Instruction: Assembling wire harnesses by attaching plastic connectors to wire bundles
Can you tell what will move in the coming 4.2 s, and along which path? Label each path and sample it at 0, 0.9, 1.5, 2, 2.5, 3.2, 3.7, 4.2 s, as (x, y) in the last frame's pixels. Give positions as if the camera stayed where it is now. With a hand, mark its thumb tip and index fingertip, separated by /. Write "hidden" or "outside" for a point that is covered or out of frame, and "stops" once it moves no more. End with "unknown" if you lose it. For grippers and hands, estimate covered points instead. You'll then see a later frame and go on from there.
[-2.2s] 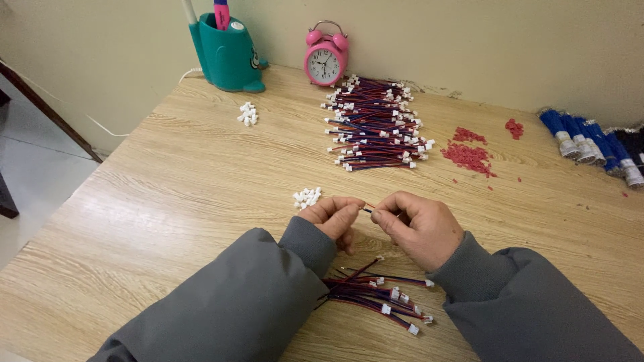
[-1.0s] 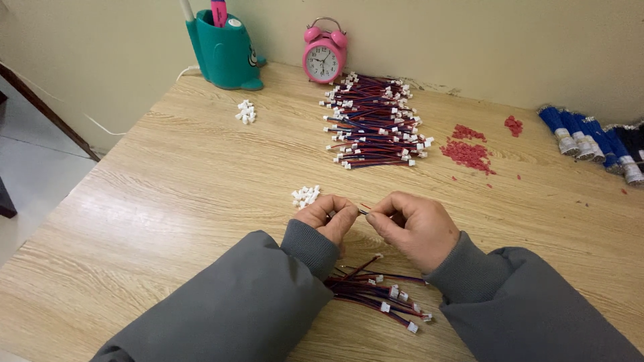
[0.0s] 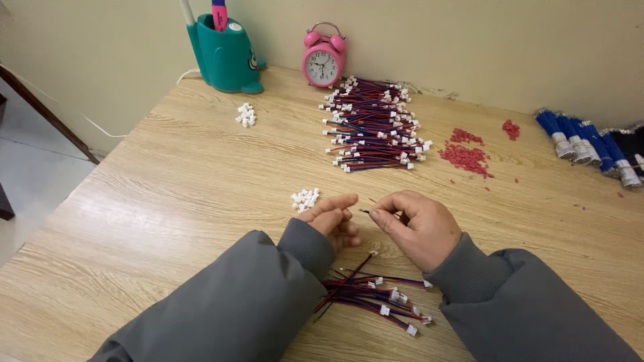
red, blue and black wire bundle: (380, 213) (376, 215) (378, 216) (378, 217) (380, 219) (383, 220) (389, 224) (391, 226)
right hand: (377, 211)/(375, 213) (376, 213)/(373, 216) (374, 214)/(372, 217) (375, 215)/(373, 218) (376, 215)/(374, 221) (377, 215)/(377, 221) (375, 219)/(380, 225) (377, 223)/(382, 228)

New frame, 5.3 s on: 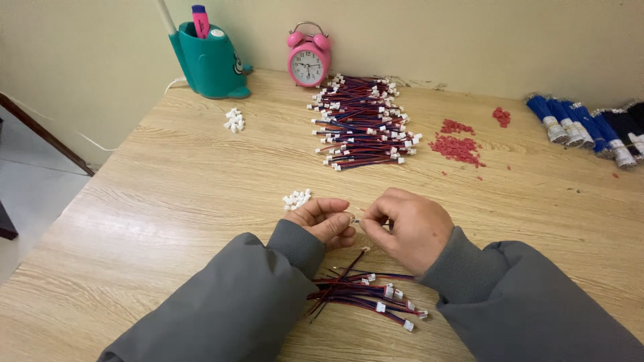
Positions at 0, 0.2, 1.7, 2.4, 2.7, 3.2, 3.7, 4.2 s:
red, blue and black wire bundle: (380, 224) (379, 223) (373, 215) (369, 216) (369, 214) (372, 221) (361, 204) (371, 196)
left hand: (347, 215)/(345, 207) (345, 212)/(347, 207) (354, 217)/(353, 215) (350, 213)/(353, 218) (347, 212)/(351, 218) (353, 219)/(355, 224) (332, 203)/(335, 204) (333, 201)/(333, 206)
right hand: (366, 220)/(372, 225) (364, 219)/(370, 224) (366, 215)/(366, 217) (366, 217)/(365, 216) (368, 216)/(362, 215) (367, 220)/(363, 221) (388, 205)/(384, 198) (410, 193)/(404, 181)

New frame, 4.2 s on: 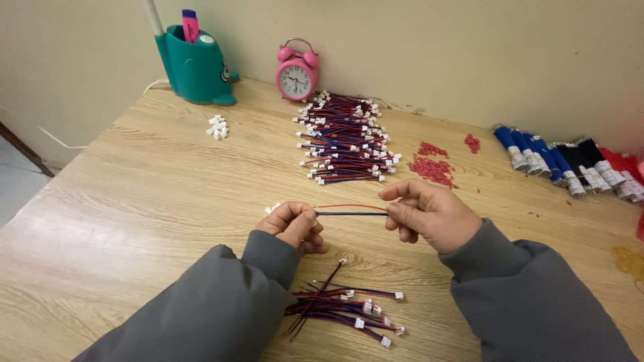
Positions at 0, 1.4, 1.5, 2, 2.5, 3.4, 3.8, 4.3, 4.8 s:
red, blue and black wire bundle: (352, 211) (347, 204) (349, 202) (355, 204) (352, 203) (357, 221) (358, 225) (370, 210) (369, 210)
left hand: (315, 215)/(315, 219) (305, 206)/(308, 210) (304, 206)/(307, 210) (303, 211)/(306, 212) (301, 211)/(305, 213) (324, 220)/(326, 222) (330, 221)/(332, 220) (317, 214)/(324, 211) (327, 221)/(333, 218)
right hand: (390, 209)/(385, 198) (389, 200)/(381, 190) (393, 198)/(384, 189) (406, 204)/(393, 197) (405, 202)/(393, 190) (344, 219)/(339, 212) (347, 220)/(343, 221) (365, 204)/(363, 207) (363, 204)/(362, 206)

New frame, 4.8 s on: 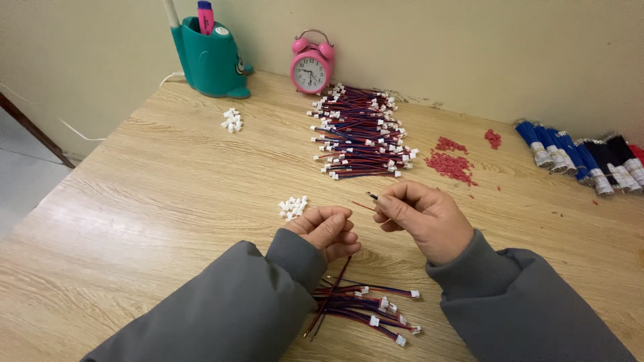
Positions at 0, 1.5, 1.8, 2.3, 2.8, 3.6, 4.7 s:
red, blue and black wire bundle: (386, 206) (376, 228) stops
right hand: (380, 200)/(379, 202) (365, 223)/(361, 226) (366, 222)/(367, 228) (366, 223)/(370, 228) (368, 225)/(371, 230) (367, 224)/(370, 230) (366, 231)/(368, 232)

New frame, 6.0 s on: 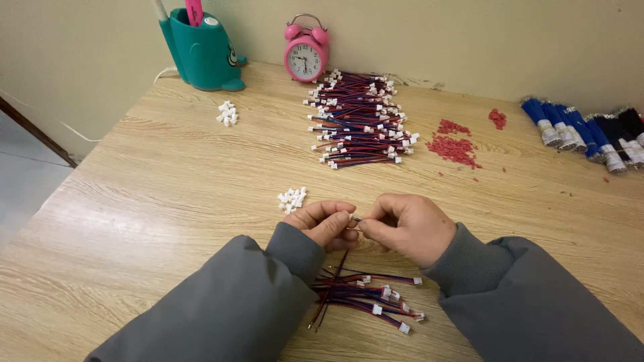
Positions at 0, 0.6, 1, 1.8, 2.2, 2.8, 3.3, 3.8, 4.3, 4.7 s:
red, blue and black wire bundle: (374, 221) (374, 221) (374, 221) (375, 222) (373, 220) (373, 221) (367, 212) (361, 210) stops
small white plastic connector: (351, 218) (349, 218) (350, 219) (352, 221) (348, 217) (349, 218) (341, 207) stops
left hand: (345, 213)/(352, 210) (344, 212)/(351, 211) (345, 215)/(351, 212) (348, 218)/(353, 215) (343, 214)/(348, 210) (345, 217)/(351, 214) (338, 206)/(342, 201) (338, 208)/(337, 196) stops
right hand: (365, 227)/(367, 232) (362, 224)/(366, 228) (363, 226)/(366, 230) (364, 223)/(366, 230) (360, 222)/(359, 227) (362, 221)/(361, 227) (358, 211)/(354, 211) (357, 213)/(358, 218) (363, 211)/(364, 216) (361, 213)/(365, 218)

